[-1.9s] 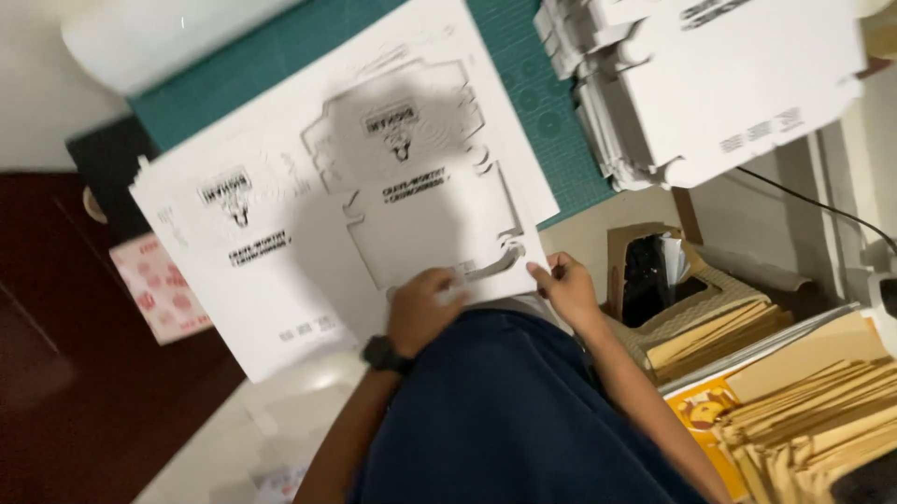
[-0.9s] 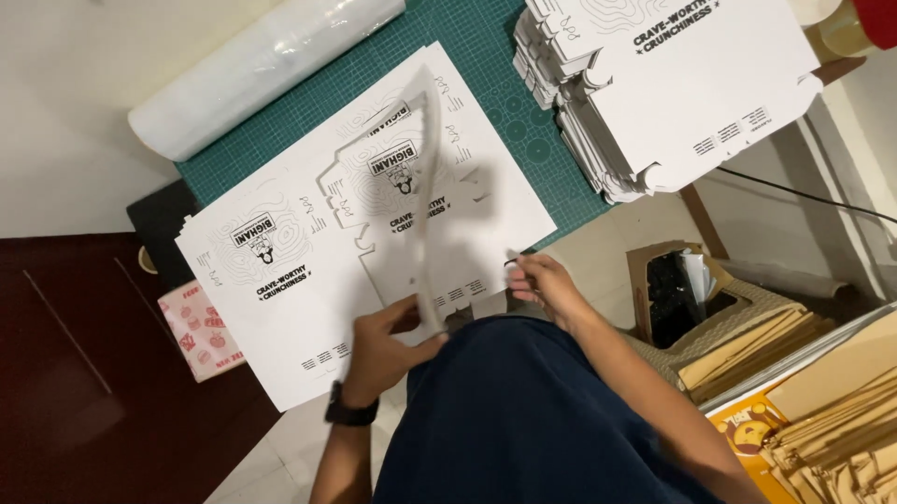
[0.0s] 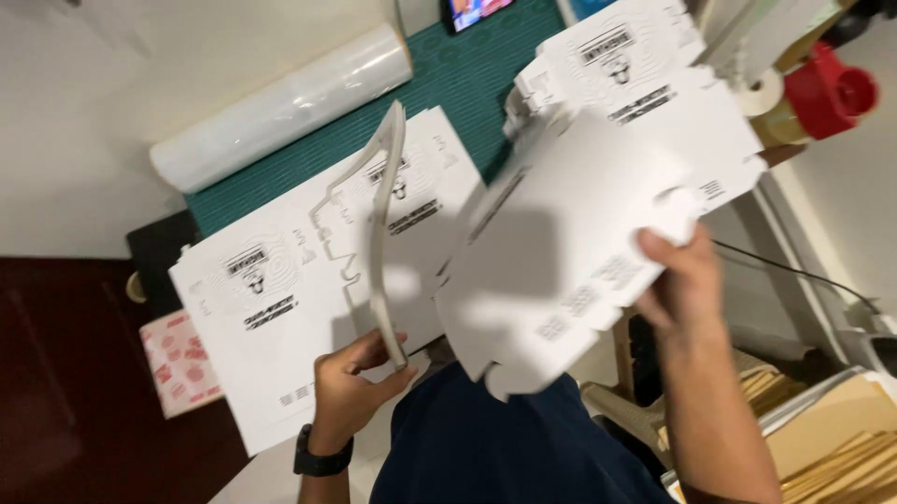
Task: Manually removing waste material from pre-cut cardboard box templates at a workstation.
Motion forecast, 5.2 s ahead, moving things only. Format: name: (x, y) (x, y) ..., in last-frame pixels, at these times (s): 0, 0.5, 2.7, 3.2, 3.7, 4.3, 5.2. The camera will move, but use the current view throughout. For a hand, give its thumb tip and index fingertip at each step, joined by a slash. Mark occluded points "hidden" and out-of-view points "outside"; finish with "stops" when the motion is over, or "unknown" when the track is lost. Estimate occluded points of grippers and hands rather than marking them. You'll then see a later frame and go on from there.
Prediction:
bunch of white die-cut box templates: (561, 245) (696, 81) (597, 129) stops
bunch of printed pre-cut cardboard sheets: (322, 280) (349, 270) (352, 275) (352, 275) (370, 261) (376, 263) (386, 260)
left hand: (416, 371)/(399, 332) (506, 313)/(488, 302) unknown
right hand: (631, 243)/(633, 190) (799, 153)/(787, 119) (604, 317)/(601, 317) (568, 321)/(574, 328) (420, 352)/(437, 348) (360, 366)/(293, 329) (411, 340)/(416, 350)

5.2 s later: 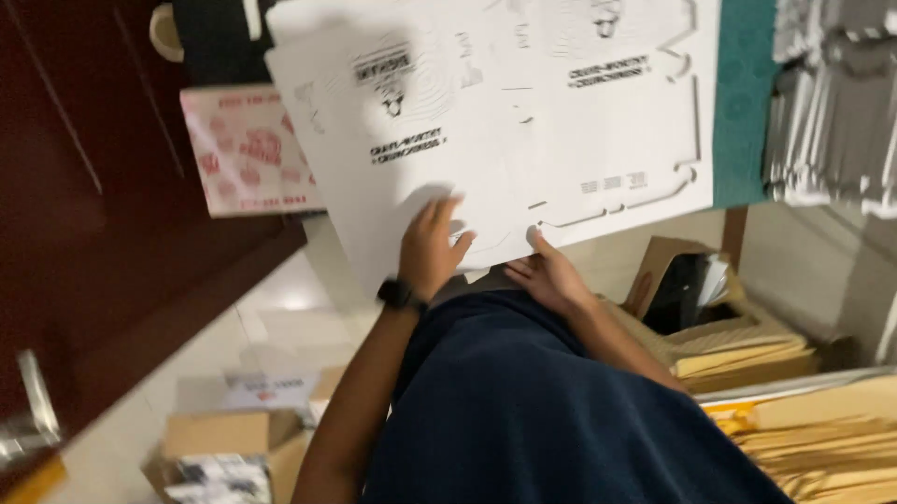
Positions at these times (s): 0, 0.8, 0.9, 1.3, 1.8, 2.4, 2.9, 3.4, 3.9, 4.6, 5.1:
bunch of printed pre-cut cardboard sheets: (512, 119) (489, 132) (491, 125) (489, 131) (483, 134) (486, 125) (500, 122) (511, 123) (516, 112) (514, 118) (494, 126)
left hand: (476, 237)/(463, 203) (497, 242)/(505, 143) (494, 243)/(503, 146) (498, 242)/(502, 144) (496, 236)/(502, 143) (493, 238)/(493, 141) (483, 237)/(493, 137) (425, 205)/(404, 169) (356, 233)/(345, 232) (359, 227)/(352, 240) (355, 232)/(353, 250)
right hand: (535, 230)/(520, 238) (531, 241)/(505, 252) (528, 239)/(503, 250) (535, 247)/(504, 237) (529, 249)/(490, 248) (508, 225)/(524, 244) (503, 233)/(517, 235) (524, 243)/(521, 255) (450, 241)/(452, 253) (356, 247)/(378, 254) (351, 244)/(364, 255)

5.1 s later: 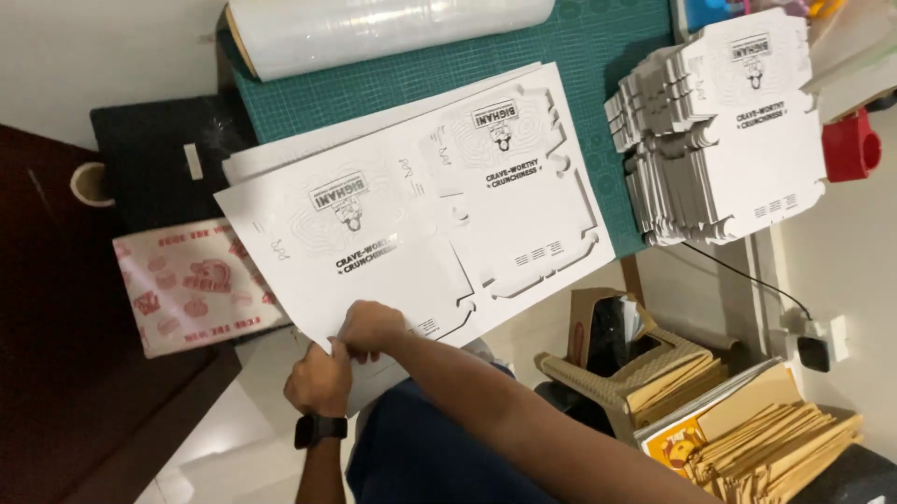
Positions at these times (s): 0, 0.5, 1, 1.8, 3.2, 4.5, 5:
bunch of printed pre-cut cardboard sheets: (437, 224) (446, 217) (437, 232) (445, 211) stops
left hand: (330, 340)/(326, 358) (366, 362)/(353, 378) (367, 365)/(344, 382) (339, 376)/(327, 388) (273, 224)/(259, 224) (279, 242)/(248, 240) (277, 244)/(246, 239)
right hand: (336, 350)/(350, 358) (339, 353)/(363, 355) (355, 369)/(380, 359) (416, 320)/(410, 307) (434, 246)/(426, 242) (284, 238)/(303, 240) (281, 245)/(300, 248)

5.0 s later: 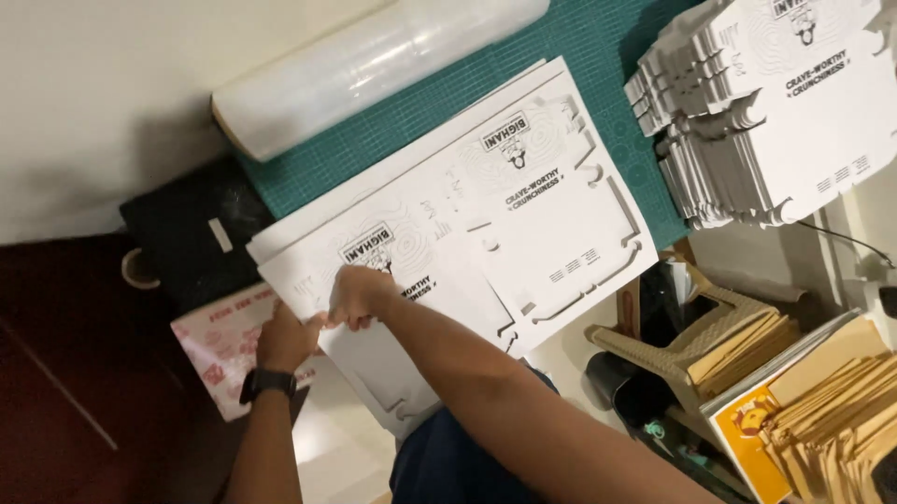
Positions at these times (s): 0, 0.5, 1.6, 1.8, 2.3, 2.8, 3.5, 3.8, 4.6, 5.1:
left hand: (323, 315)/(295, 313) (316, 321)/(295, 327) (320, 320)/(300, 324) (315, 310)/(299, 318) (310, 295)/(294, 302) (306, 295)/(288, 312) (287, 271)/(270, 292) (307, 319)/(305, 336) (345, 336)/(327, 348) (355, 344)/(328, 336)
right hand: (328, 325)/(346, 323) (328, 318)/(341, 321) (329, 310)/(333, 313) (326, 311)/(334, 314) (314, 300)/(329, 310) (314, 301)/(328, 308) (290, 266)/(322, 297) (297, 271)/(321, 297) (499, 267)/(504, 290) (518, 272)/(517, 265)

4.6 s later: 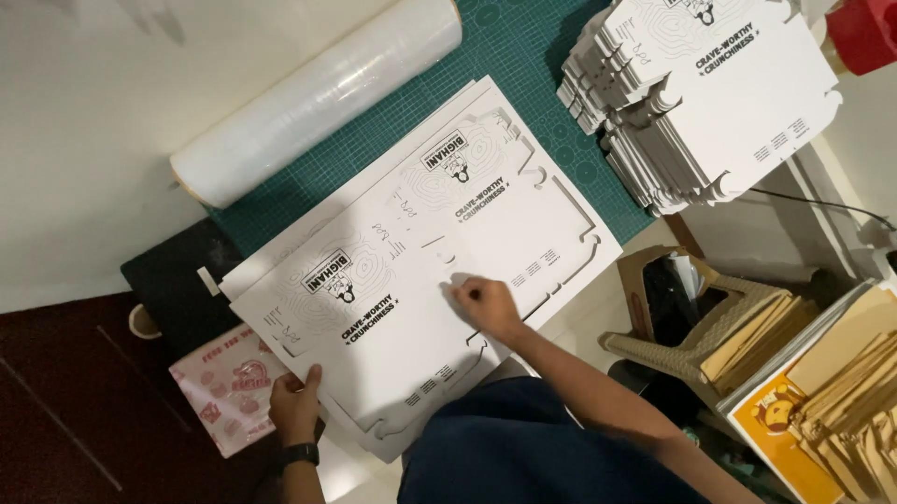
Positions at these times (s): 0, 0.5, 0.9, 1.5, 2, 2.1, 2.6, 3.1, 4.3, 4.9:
left hand: (319, 368)/(304, 382) (327, 376)/(302, 370) (328, 375)/(295, 374) (296, 353)/(283, 353) (256, 293)/(245, 290) (268, 298)/(258, 281) (304, 273)/(296, 257) (318, 269)/(311, 253) (317, 260)/(310, 255) (313, 261)/(310, 256)
right hand: (448, 287)/(456, 309) (473, 290)/(473, 283) (489, 280)/(488, 271) (403, 283)/(402, 279) (318, 291)/(326, 302) (316, 278)/(325, 292) (325, 270)/(331, 283) (335, 263)/(337, 276) (308, 256)/(323, 278) (308, 257)/(319, 277)

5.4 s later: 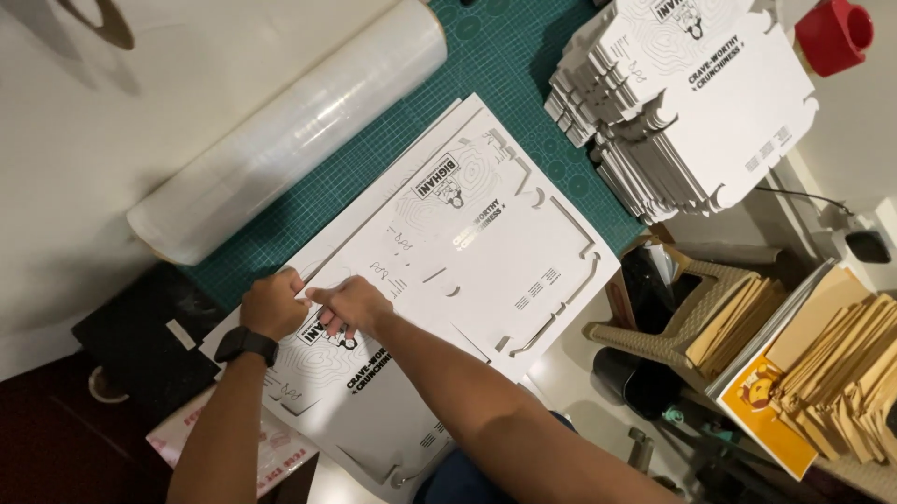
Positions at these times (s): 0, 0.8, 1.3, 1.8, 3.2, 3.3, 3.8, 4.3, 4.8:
bunch of printed pre-cut cardboard sheets: (428, 294) (433, 296) (428, 291) (429, 296) (434, 311) (431, 308) (427, 315) (419, 322) (422, 314)
left hand: (306, 302)/(301, 294) (298, 308)/(280, 289) (281, 394)/(268, 394) (284, 391)/(261, 394) (288, 389)/(273, 380) (286, 387)/(271, 377) (270, 377)/(257, 382) (267, 388)/(258, 392) (346, 438)/(330, 445)
right hand: (307, 297)/(320, 322) (316, 295)/(325, 320) (314, 324)/(332, 350) (291, 374)/(307, 388) (278, 341)/(276, 328) (282, 341)/(275, 327) (276, 391)/(297, 396) (269, 402)/(284, 403) (348, 455)/(375, 450)

